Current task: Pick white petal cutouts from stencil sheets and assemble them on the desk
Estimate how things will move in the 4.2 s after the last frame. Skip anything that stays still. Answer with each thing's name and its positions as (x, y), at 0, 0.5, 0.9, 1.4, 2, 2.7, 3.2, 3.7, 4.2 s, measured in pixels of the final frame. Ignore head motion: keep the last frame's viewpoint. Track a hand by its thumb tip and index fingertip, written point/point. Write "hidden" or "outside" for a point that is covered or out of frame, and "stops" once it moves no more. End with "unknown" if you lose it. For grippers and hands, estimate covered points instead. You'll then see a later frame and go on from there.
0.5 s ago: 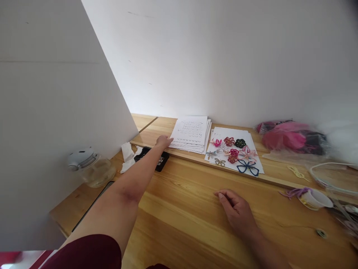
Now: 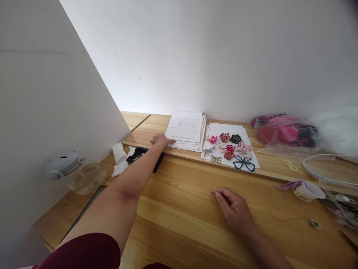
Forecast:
white stencil sheet with rows of crescents: (185, 126) (185, 127) (182, 126) (181, 124) (153, 125) (147, 131) stops
left hand: (176, 141)/(166, 139) (169, 136)/(164, 134) (166, 133)/(163, 129) (160, 126)/(159, 126) (136, 132)/(133, 131) (129, 134)/(127, 136) (136, 138)/(128, 136) (151, 132)/(151, 130) (167, 138)/(159, 134)

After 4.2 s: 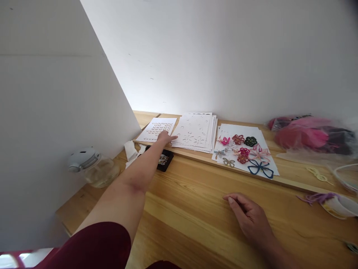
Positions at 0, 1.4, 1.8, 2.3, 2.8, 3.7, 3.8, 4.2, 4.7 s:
white stencil sheet with flowers and scattered crescents: (193, 131) (206, 140) (234, 173) (235, 169) (234, 170) (241, 167) (241, 168) (239, 170) (233, 170)
small white paper petal cutout: hidden hidden hidden (192, 212) (185, 216) (188, 217) (188, 221) (177, 259) outside
left hand: (176, 137)/(169, 133) (168, 145)/(165, 142) (182, 164)/(182, 161) (177, 158)/(182, 161) (190, 206)/(190, 170) (186, 220)/(187, 214) (184, 220)/(186, 218) (175, 257)/(177, 254) outside
right hand: (229, 198)/(224, 199) (240, 195)/(233, 188) (239, 195)/(239, 197) (236, 196)/(234, 194) (237, 195)/(235, 192) (239, 195)/(239, 189) (240, 194)/(240, 188) (240, 195)/(239, 189) (241, 198)/(236, 193)

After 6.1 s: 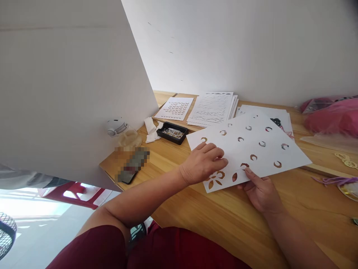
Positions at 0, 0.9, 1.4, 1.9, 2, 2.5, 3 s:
white stencil sheet with flowers and scattered crescents: (246, 149) (238, 153) (231, 156) (218, 134) (213, 130) (174, 103) (165, 95)
left hand: (222, 163)/(224, 164) (197, 152)/(195, 144) (202, 160)/(194, 148) (192, 148)/(183, 140) (190, 143)/(182, 136) (170, 115)/(161, 110) (163, 107)/(154, 103)
right hand: (244, 168)/(242, 165) (245, 167)/(242, 167) (241, 167)/(237, 169) (242, 168)/(234, 163) (240, 169)/(233, 164) (237, 172)/(231, 167) (240, 171)/(233, 166)

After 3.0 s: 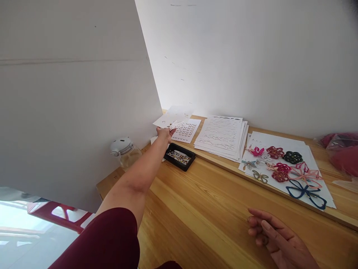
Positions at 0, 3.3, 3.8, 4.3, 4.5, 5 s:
white stencil sheet with rows of crescents: (186, 130) (186, 130) (178, 129) (185, 102) (222, 121) (263, 199)
white stencil sheet with flowers and scattered crescents: (174, 117) (239, 141) stops
left hand: (171, 129)/(162, 124) (170, 137)/(164, 132) (166, 134)/(162, 131) (158, 116)/(157, 113) (176, 129)/(173, 128) (198, 172)/(193, 166)

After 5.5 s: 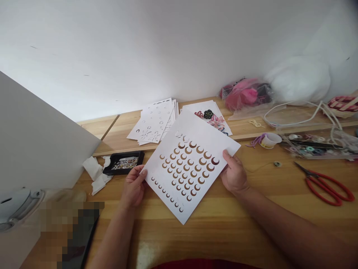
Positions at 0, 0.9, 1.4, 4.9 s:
white stencil sheet with rows of crescents: (189, 164) (189, 160) (185, 156) (115, 137)
left hand: (147, 171)/(144, 168) (145, 171)/(142, 167) (143, 170)/(140, 167) (103, 145)/(101, 146)
right hand: (223, 150)/(219, 146) (225, 152)/(214, 147) (229, 151)/(210, 151) unknown

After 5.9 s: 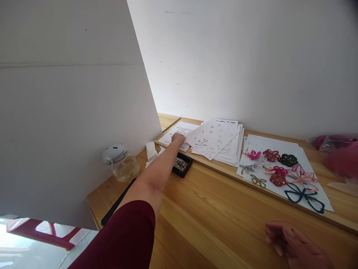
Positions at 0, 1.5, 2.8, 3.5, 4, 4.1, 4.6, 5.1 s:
white stencil sheet with flowers and scattered crescents: (212, 138) (179, 135) (176, 134) stops
white stencil sheet with diamond pattern: (229, 150) (229, 150) (216, 138) (216, 131) (213, 124) (210, 123) (199, 119) (197, 120)
left hand: (183, 132)/(180, 132) (159, 133)/(158, 135) (196, 141)/(192, 139) (197, 138)/(193, 136) (190, 134)/(185, 135) (188, 134)/(182, 134) (178, 133)/(172, 134) (175, 135)/(170, 136)

